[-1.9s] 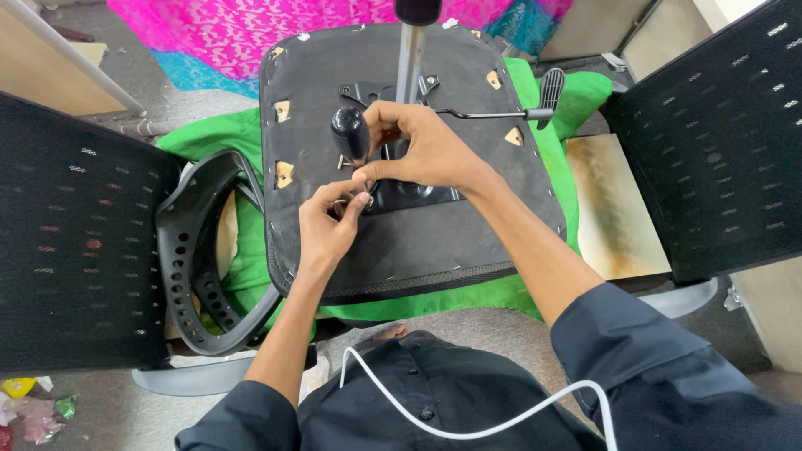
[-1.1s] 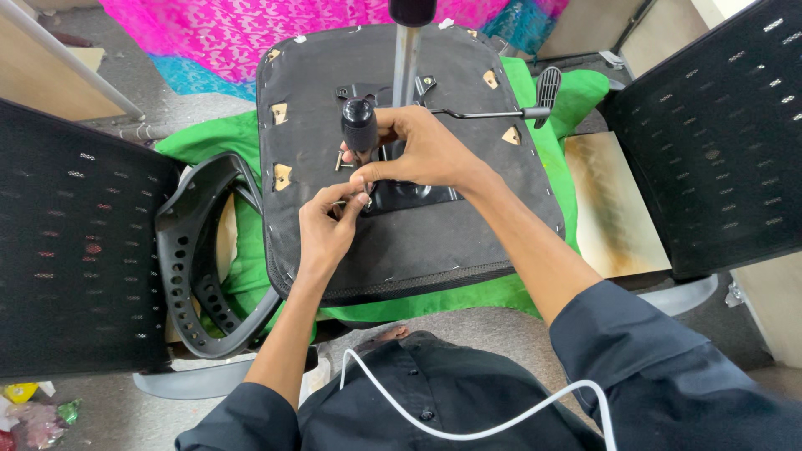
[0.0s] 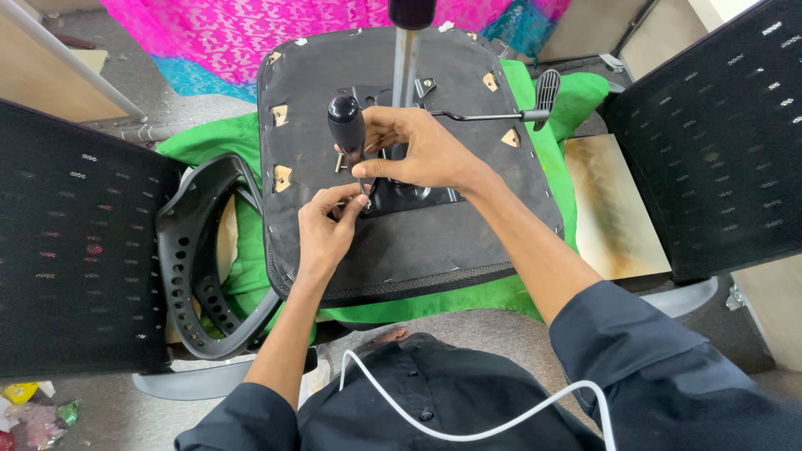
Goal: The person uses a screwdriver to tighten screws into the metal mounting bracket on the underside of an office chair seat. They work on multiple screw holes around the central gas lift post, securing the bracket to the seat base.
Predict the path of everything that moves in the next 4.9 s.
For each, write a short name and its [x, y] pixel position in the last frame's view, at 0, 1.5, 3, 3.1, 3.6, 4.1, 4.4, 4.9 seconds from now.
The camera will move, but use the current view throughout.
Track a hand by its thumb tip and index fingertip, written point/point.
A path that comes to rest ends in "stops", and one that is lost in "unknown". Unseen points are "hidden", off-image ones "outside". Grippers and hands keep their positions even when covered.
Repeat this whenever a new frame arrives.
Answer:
right hand: [357, 176]/[348, 146] [357, 184]/[364, 151] [358, 190]/[351, 154] [358, 190]/[343, 144] [358, 185]/[361, 150] [355, 178]/[346, 144] [349, 174]/[350, 142] [352, 176]/[364, 145]

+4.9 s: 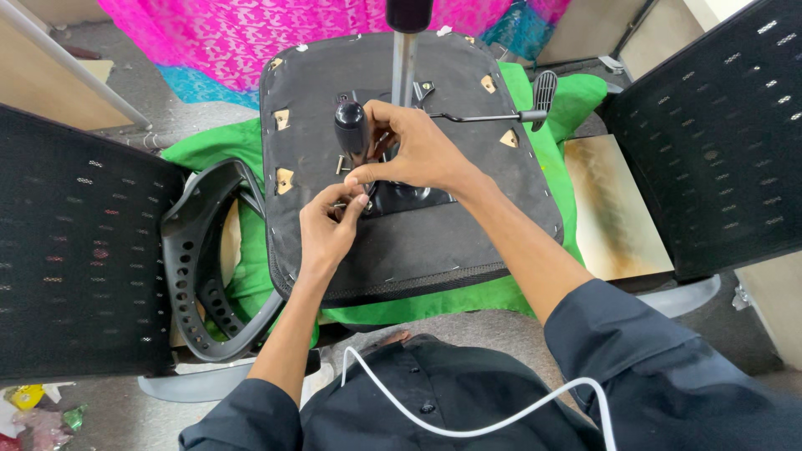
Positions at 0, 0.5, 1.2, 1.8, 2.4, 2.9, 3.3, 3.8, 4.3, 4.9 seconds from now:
right hand: [352, 178]/[364, 148] [358, 175]/[361, 145] [355, 180]/[359, 143] [354, 179]/[360, 144] [352, 182]/[358, 148] [352, 179]/[346, 148] [353, 183]/[349, 141] [352, 183]/[355, 147] [350, 180]/[344, 145] [349, 183]/[355, 150]

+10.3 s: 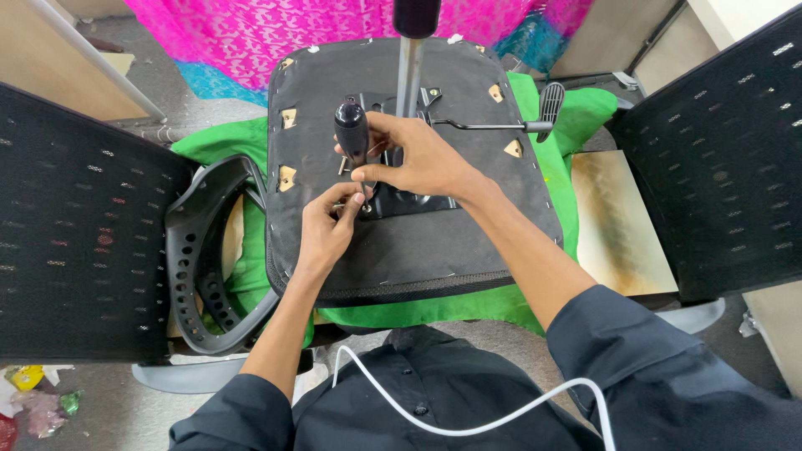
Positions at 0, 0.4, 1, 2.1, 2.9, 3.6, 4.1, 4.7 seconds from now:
left hand: [360, 194]/[365, 188] [365, 198]/[365, 192] [365, 199]/[363, 192] [370, 190]/[367, 183] [370, 179]/[356, 154] [367, 174]/[359, 143] [364, 168]/[357, 143] [367, 166]/[348, 139]
right hand: [354, 181]/[344, 141] [355, 182]/[360, 141] [351, 184]/[361, 148] [365, 165]/[347, 121] [362, 161]/[361, 116] [352, 160]/[355, 109] [366, 156]/[355, 96] [352, 151]/[345, 97]

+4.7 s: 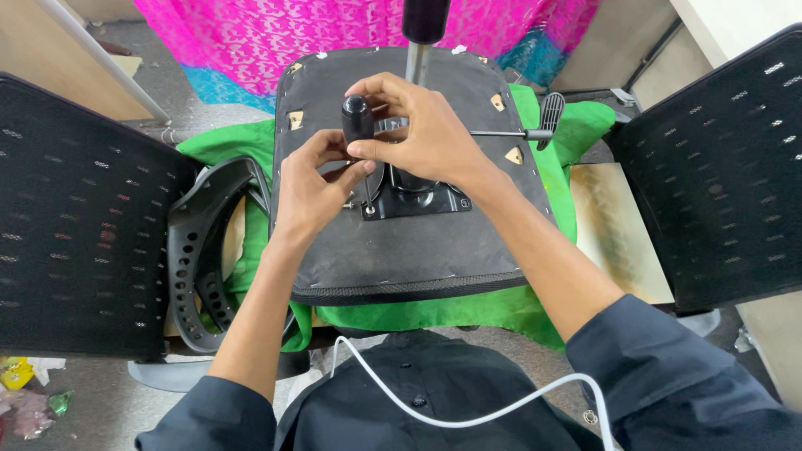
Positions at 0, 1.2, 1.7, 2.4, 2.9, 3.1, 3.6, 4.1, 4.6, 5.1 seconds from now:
black-handled screwdriver: [361, 138] [367, 142] [365, 143] [366, 139] [375, 137] [373, 141] [376, 150] [367, 159] [369, 138] [373, 157]
left hand: [370, 165]/[353, 139] [372, 174]/[356, 149] [371, 174]/[357, 153] [366, 171]/[362, 147] [340, 202]/[338, 185] [337, 206]/[337, 193] stops
right hand: [357, 149]/[352, 97] [349, 156]/[357, 104] [350, 163]/[355, 108] [360, 159]/[360, 108] [376, 163]/[362, 107] [380, 155]/[366, 124] [363, 155]/[389, 109] [344, 154]/[357, 129] [373, 156]/[358, 128] [362, 143]/[402, 134]

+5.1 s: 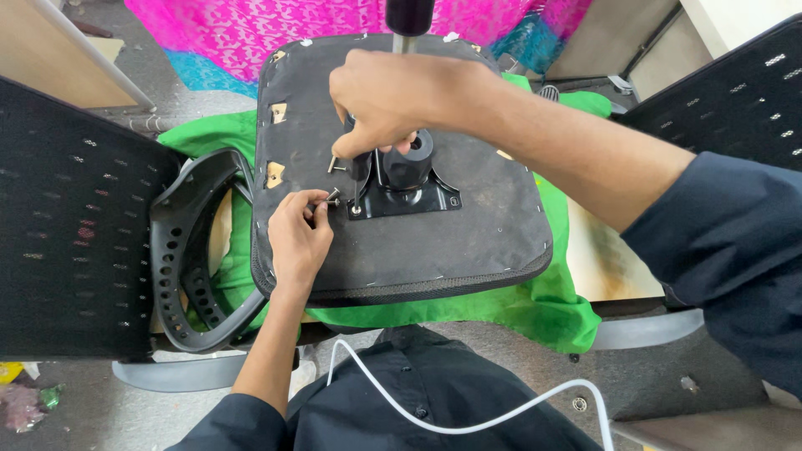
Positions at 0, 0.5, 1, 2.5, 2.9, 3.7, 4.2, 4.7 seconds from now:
black-handled screwdriver: [360, 163] [363, 162] [364, 148] [349, 150] [358, 164] [361, 149] [353, 177] [360, 163]
right hand: [348, 149]/[391, 137] [323, 146]/[335, 119] [367, 160]/[356, 138] [354, 160]/[345, 148] [358, 149]/[366, 140] [368, 167]/[345, 131] [349, 159]/[374, 158] [363, 142]/[388, 148]

